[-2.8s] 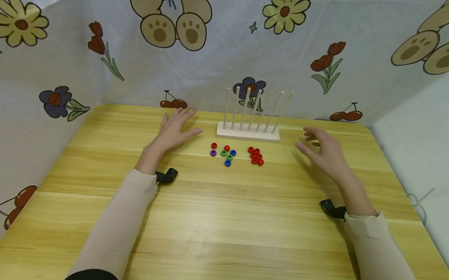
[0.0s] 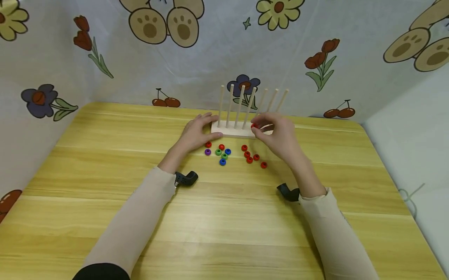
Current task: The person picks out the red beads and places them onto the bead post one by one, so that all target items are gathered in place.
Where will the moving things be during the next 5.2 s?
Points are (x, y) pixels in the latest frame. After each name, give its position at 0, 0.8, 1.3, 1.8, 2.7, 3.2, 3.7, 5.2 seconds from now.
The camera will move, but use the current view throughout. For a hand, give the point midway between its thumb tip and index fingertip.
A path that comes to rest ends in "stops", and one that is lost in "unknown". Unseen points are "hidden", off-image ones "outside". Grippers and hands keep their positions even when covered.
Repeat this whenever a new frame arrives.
red bead: (253, 126) (239, 79) (231, 84) (231, 87) (226, 126) stops
red bead: (244, 148) (244, 148) (244, 148) (244, 148) (244, 148) (244, 148) (244, 148) (245, 126)
right hand: (255, 126) (240, 79) (233, 82) (231, 85) (244, 95) (252, 116) (249, 130) (246, 126)

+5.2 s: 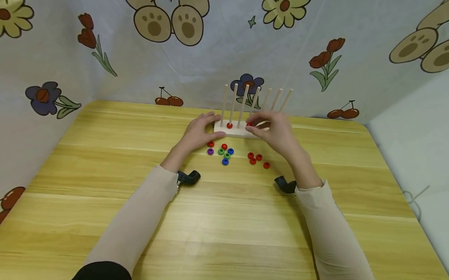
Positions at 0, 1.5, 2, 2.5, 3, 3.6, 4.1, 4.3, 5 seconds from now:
red bead: (248, 125) (236, 87) (230, 123) stops
red bead: (250, 155) (250, 155) (250, 155) (250, 155) (250, 155) (249, 156) (249, 155) (250, 152) (256, 122)
right hand: (249, 125) (234, 85) (246, 87) (267, 114) (258, 143) (251, 157) (250, 157) (250, 154) (256, 123)

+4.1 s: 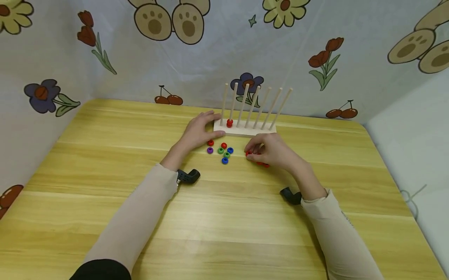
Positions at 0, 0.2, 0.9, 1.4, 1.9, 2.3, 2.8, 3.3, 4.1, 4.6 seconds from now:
red bead: (248, 153) (249, 150) (255, 121) (258, 85) (239, 80) (236, 83) (230, 118) stops
right hand: (249, 155) (250, 153) (256, 121) (260, 84) (239, 78) (238, 81) (241, 81) (240, 91) (214, 137) (210, 145)

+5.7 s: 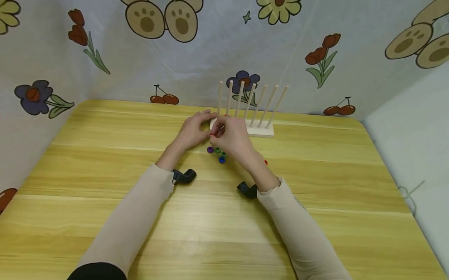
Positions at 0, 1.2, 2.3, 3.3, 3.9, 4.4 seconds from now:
red bead: (212, 136) (231, 80) (227, 113) stops
red bead: (220, 144) (220, 144) (220, 144) (222, 145) (226, 132) (241, 95)
right hand: (216, 135) (233, 77) (237, 103) (223, 147) (227, 132) (240, 94)

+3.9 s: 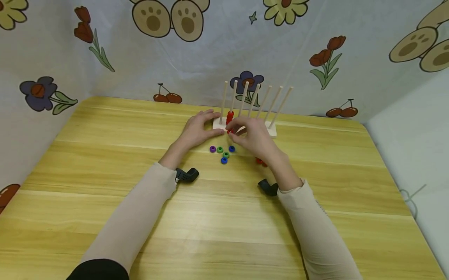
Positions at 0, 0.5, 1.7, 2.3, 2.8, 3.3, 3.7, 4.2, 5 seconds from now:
red bead: (229, 131) (245, 95) (235, 83) (231, 109) stops
red bead: (259, 155) (259, 155) (259, 155) (259, 155) (259, 155) (259, 154) (259, 152) (259, 146) (254, 113)
right hand: (231, 132) (245, 94) (236, 82) (260, 94) (259, 131) (262, 152) (261, 152) (260, 151) (255, 113)

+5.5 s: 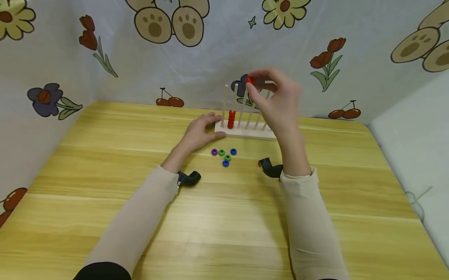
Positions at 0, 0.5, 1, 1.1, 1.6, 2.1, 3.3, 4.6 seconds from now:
red bead: (250, 80) (241, 82) (238, 84) (238, 84) (237, 84) (233, 109) stops
right hand: (251, 80) (242, 81) (240, 83) (239, 83) (237, 82) (237, 85) (281, 123) (268, 165)

